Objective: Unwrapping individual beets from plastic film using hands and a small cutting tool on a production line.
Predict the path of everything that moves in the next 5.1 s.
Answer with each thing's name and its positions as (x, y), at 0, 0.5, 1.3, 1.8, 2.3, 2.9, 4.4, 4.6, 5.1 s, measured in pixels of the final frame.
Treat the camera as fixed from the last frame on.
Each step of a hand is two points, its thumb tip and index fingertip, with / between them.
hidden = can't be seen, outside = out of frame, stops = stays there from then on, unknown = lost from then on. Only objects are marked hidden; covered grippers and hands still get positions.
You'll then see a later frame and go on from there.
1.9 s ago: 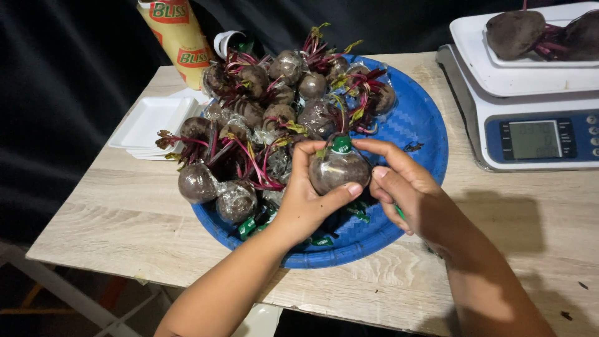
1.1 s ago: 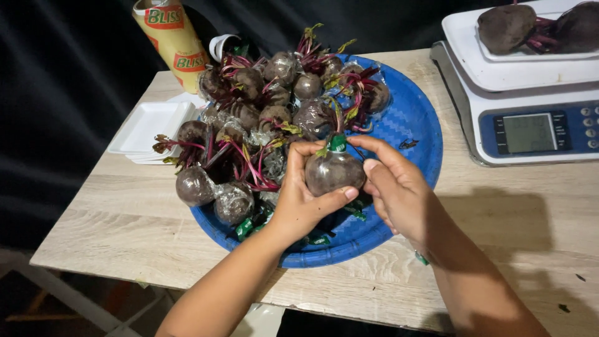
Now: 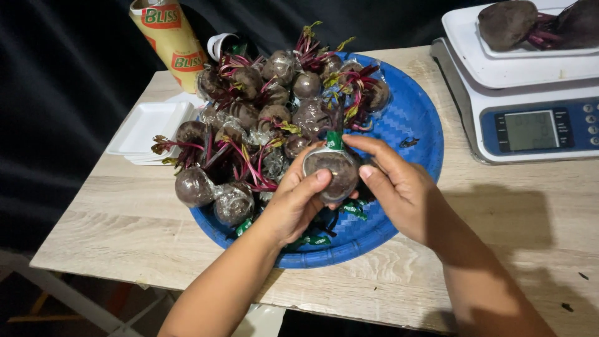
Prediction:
plastic-wrapped beet with green tape: (331, 172) (332, 179) (328, 174) (330, 172) (332, 169) (336, 174) (328, 180) (322, 169) (319, 166)
green utility knife: (387, 192) (396, 168) (382, 189) (382, 188) (384, 187) (401, 212) (413, 192) (419, 186) (394, 203)
left hand: (328, 173)/(333, 148) (324, 180)/(327, 152) (322, 176)/(322, 144) (323, 173)/(325, 149) (338, 182)/(317, 145) (353, 197)/(312, 160) (339, 195)/(332, 156) (348, 192)/(318, 146) (347, 185)/(317, 143)
right hand: (364, 170)/(346, 139) (389, 150)/(373, 121) (363, 177)/(341, 145) (365, 171)/(341, 144) (367, 170)/(345, 142) (373, 163)/(351, 143) (398, 153)/(366, 126) (399, 147)/(374, 125) (368, 196)/(348, 183)

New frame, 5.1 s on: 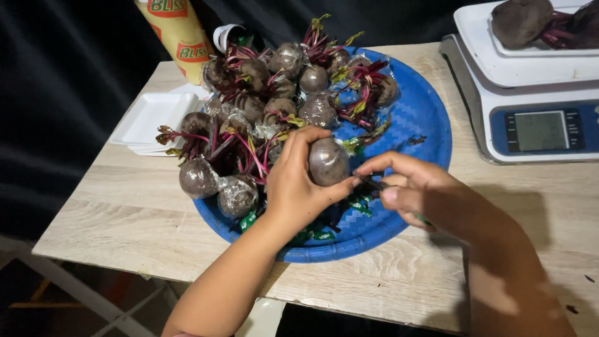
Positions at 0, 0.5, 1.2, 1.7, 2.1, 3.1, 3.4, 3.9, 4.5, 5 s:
plastic-wrapped beet with green tape: (328, 161) (335, 165) (346, 173) (337, 168) (319, 155) (327, 159) (323, 160) (318, 156) (331, 160) (337, 161)
green utility knife: (404, 200) (395, 177) (393, 171) (391, 171) (391, 180) (394, 165) (396, 165) (400, 163) (379, 177) (381, 184)
left hand: (357, 181)/(327, 138) (359, 187)/(337, 141) (352, 173)/(353, 150) (357, 184)/(338, 142) (346, 168)/(318, 132) (325, 151)/(330, 140) (301, 134)/(346, 155) (286, 132)/(343, 152) (308, 136)/(348, 153) (312, 141)/(347, 152)
right hand: (379, 193)/(357, 179) (386, 179)/(370, 150) (380, 164)/(378, 151) (382, 167)/(379, 154) (380, 176)/(377, 161) (390, 174)/(384, 144) (379, 168)/(386, 149) (395, 172)/(389, 146) (368, 170)/(356, 149) (367, 173)/(353, 144)

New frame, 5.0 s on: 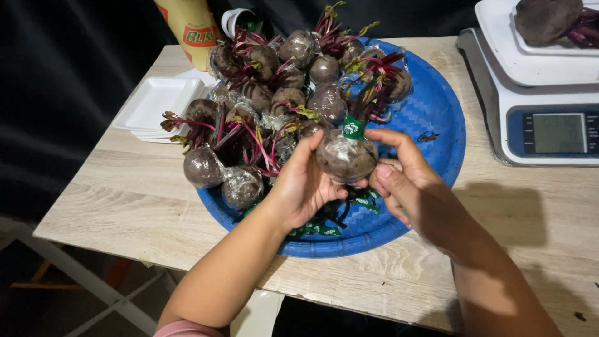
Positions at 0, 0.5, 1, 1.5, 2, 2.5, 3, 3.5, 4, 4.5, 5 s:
plastic-wrapped beet with green tape: (347, 154) (346, 152) (344, 148) (342, 147) (340, 150) (340, 148) (335, 156) (341, 156) (329, 155) (336, 159) (341, 159)
green utility knife: (393, 180) (408, 206) (406, 208) (406, 210) (403, 213) (401, 212) (404, 210) (413, 200) (409, 200) (387, 183) (384, 177)
left hand: (323, 133)/(358, 146) (324, 138)/(339, 126) (325, 140)/(334, 123) (325, 144)/(329, 121) (317, 137)/(331, 122) (321, 144)/(325, 120) (309, 129)/(331, 131) (333, 151)/(354, 148) (304, 123)/(356, 144) (314, 126)/(354, 153) (318, 128)/(355, 155)
right hand: (380, 168)/(365, 137) (388, 158)/(365, 137) (390, 157)/(361, 136) (387, 155)/(363, 133) (386, 162)/(354, 135) (383, 159)/(360, 141) (384, 158)/(358, 137) (403, 152)/(371, 125) (395, 155)/(371, 128) (371, 174)/(357, 139) (373, 172)/(361, 136)

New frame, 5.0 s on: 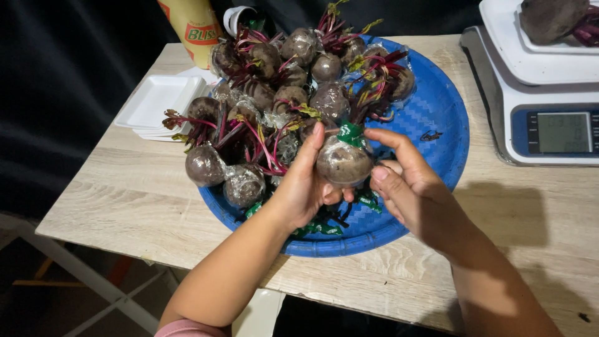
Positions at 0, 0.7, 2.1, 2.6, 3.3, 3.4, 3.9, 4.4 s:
plastic-wrapped beet with green tape: (344, 158) (349, 156) (356, 160) stops
green utility knife: (387, 176) (388, 164) (393, 166) (392, 163) (390, 157) (395, 151) (389, 162) (392, 162)
left hand: (321, 127)/(358, 154) (338, 139)/(349, 127) (343, 142)/(354, 133) (345, 145)/(355, 136) (344, 143)/(357, 135) (342, 141)/(358, 144) (338, 140)/(351, 133) (347, 146)/(353, 133)
right hand: (376, 171)/(364, 135) (381, 164)/(374, 137) (389, 169)/(378, 137) (388, 166)/(380, 136) (386, 163)/(375, 134) (395, 158)/(386, 125) (387, 169)/(372, 130) (389, 166)/(380, 129)

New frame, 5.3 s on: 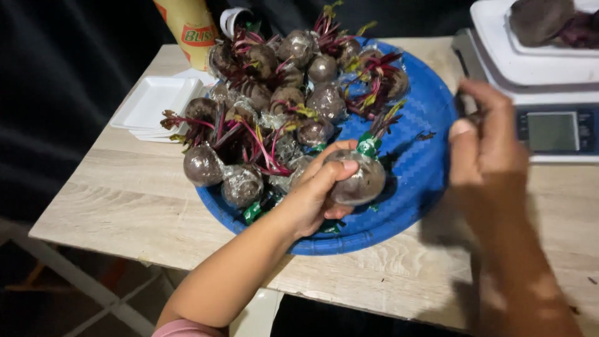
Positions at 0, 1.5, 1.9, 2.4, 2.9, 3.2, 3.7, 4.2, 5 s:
plastic-wrapped beet with green tape: (356, 177) (356, 167) (351, 164) (351, 165) (349, 163) (347, 163) (358, 173) (352, 168) (360, 180)
green utility knife: (470, 120) (409, 150) (386, 160) (387, 158) (383, 150) (381, 146) (461, 117) (391, 160) (439, 136)
left hand: (351, 166)/(358, 147) (364, 170)/(355, 142) (362, 166)/(347, 135) (365, 169)/(350, 137) (359, 162)/(350, 140) (360, 161)/(350, 139) (365, 172)/(360, 147) (362, 168)/(352, 142) (368, 183)/(362, 154)
right hand: (461, 126)/(463, 86) (407, 153)/(395, 118) (387, 164)/(370, 133) (387, 164)/(375, 133) (386, 159)/(375, 132) (384, 157)/(375, 130) (463, 129)/(461, 94) (391, 164)/(371, 130) (437, 144)/(430, 110)

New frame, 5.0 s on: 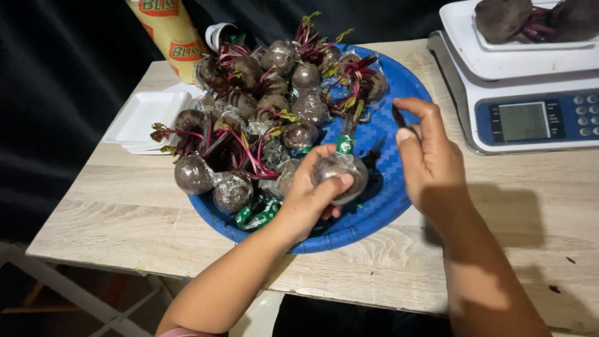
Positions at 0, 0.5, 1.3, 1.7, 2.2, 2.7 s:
plastic-wrapped beet with green tape: (340, 176) (334, 170) (335, 168) (335, 167) (332, 165) (337, 177)
green utility knife: (407, 129) (369, 158) (394, 194) (394, 193) (389, 196) (394, 196)
left hand: (346, 178)/(341, 152) (339, 172)/(336, 145) (342, 179)/(327, 143) (350, 181)/(328, 144) (353, 179)/(324, 140) (340, 190)/(329, 147)
right hand: (406, 136)/(397, 106) (370, 160)/(347, 133) (371, 161)/(347, 136) (371, 160)/(348, 139) (369, 154)/(346, 137) (376, 149)/(356, 129)

